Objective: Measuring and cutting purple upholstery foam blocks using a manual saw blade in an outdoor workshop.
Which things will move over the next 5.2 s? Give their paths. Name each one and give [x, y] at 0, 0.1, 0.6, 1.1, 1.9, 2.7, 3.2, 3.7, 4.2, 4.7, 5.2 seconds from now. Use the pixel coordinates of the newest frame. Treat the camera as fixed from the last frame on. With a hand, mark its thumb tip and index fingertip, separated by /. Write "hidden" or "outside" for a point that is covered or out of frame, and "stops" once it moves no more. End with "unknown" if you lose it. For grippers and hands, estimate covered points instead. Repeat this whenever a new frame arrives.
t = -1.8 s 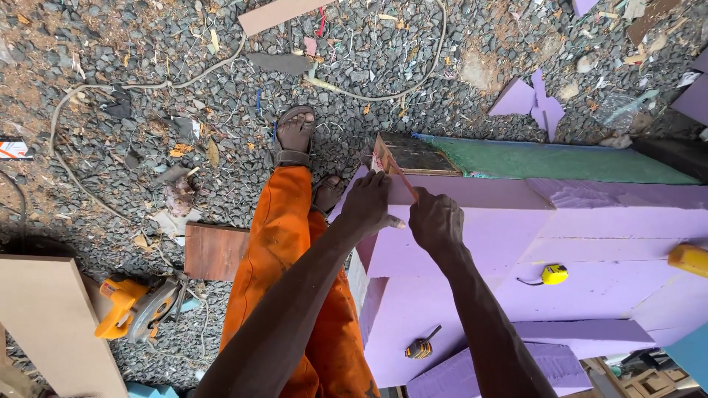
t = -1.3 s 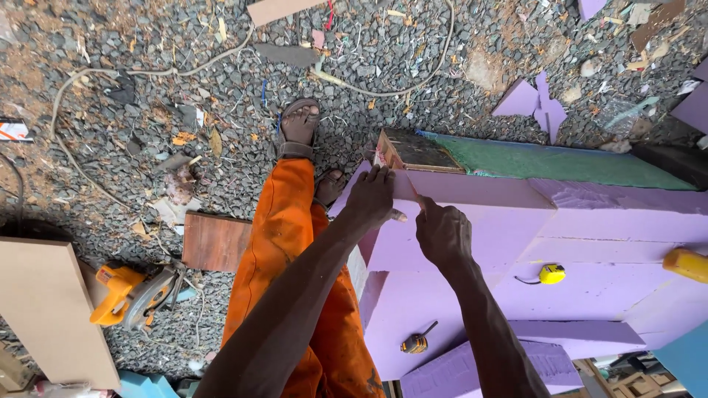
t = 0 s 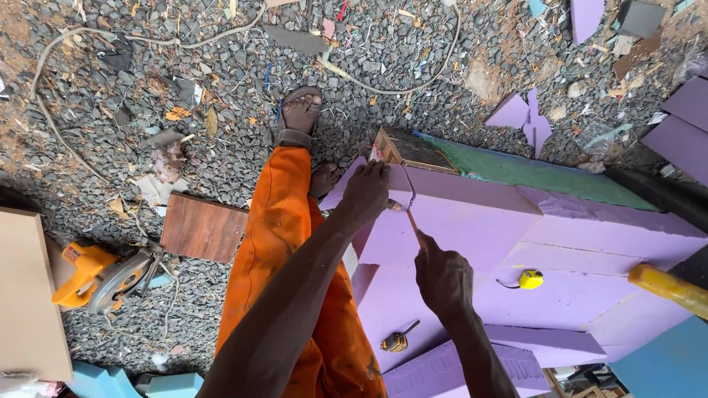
orange saw blade: [416, 229] [413, 224] [407, 219] [403, 240] [400, 228] [393, 246] [386, 248] [380, 273] [361, 308] [334, 298] [365, 296]
small purple foam offcut: [385, 224] [385, 224] [385, 224] [385, 224] [387, 210] [382, 209] [381, 202] [377, 204] [355, 168] [398, 94] [489, 58]
left hand: [395, 201]/[388, 168] [396, 201]/[388, 167] [393, 202]/[385, 169] [395, 209]/[377, 164] [390, 230]/[371, 194] [387, 230]/[367, 192] [384, 228]/[368, 193] [375, 220]/[365, 191] [358, 196]/[340, 162] [455, 155]/[429, 94] [445, 212]/[409, 149]
right hand: [425, 247]/[418, 233] [423, 242]/[417, 228] [412, 241]/[408, 228] [409, 263]/[412, 267] [405, 239]/[407, 251] [396, 259]/[398, 271] [388, 263]/[389, 275] [378, 281]/[381, 294] [358, 336]/[362, 343] [333, 328]/[332, 335] [345, 351]/[330, 352]

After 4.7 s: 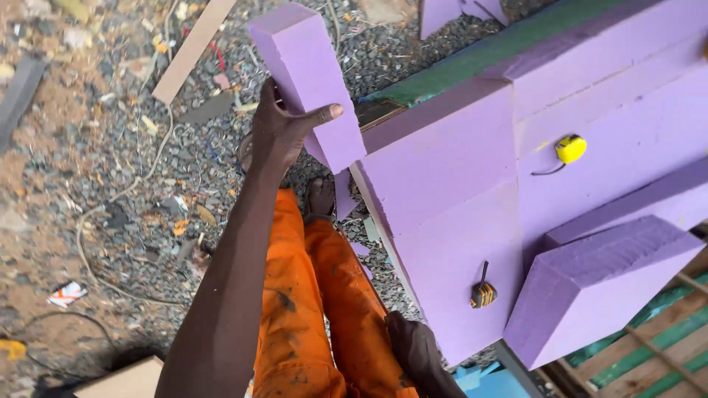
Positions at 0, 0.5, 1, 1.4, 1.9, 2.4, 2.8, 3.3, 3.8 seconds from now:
orange saw blade: [376, 294] [390, 278] [426, 293] [400, 346] outside outside outside outside outside
small purple foam offcut: [310, 86] outside stops
left hand: [335, 109]/[289, 75] [379, 161]/[311, 132] [379, 228]/[352, 187] [332, 244]/[317, 210] [396, 313]/[394, 296] [402, 275]/[411, 255] [400, 277]/[410, 253] [390, 277]/[399, 250] [464, 360]/[459, 351]
right hand: [390, 322]/[395, 327] [401, 338]/[389, 346] [399, 347]/[375, 335] [374, 394]/[358, 378] outside outside outside outside outside

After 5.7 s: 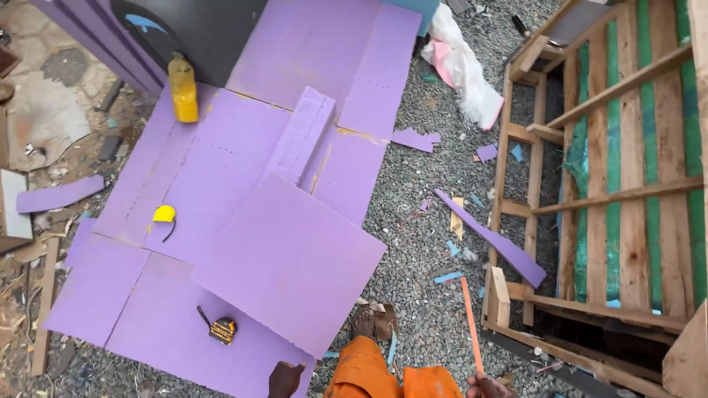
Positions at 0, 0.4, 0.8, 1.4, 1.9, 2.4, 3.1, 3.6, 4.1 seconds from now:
orange saw blade: [472, 329] [455, 239] [468, 167] [440, 129] [440, 63] [406, 44] [343, 18] [351, 96] [359, 140]
large square purple foam block: [290, 262] [290, 262] [290, 262] [290, 262] [306, 262] [319, 265] [477, 254] [497, 249] [460, 297]
left hand: [307, 360]/[291, 374] [316, 338]/[310, 357] [383, 314]/[383, 340] [315, 207]/[301, 206] [303, 207]/[265, 184] [342, 206]/[293, 175] [477, 214]/[451, 244] [516, 221]/[555, 266] [454, 294]/[481, 356]
right hand: [483, 372]/[466, 378] [470, 259]/[463, 275] [489, 177]/[486, 195] [462, 130]/[468, 146] [464, 61]/[468, 77] [428, 42]/[433, 57] [372, 12]/[381, 26] [367, 86]/[376, 93] [359, 131]/[371, 136]

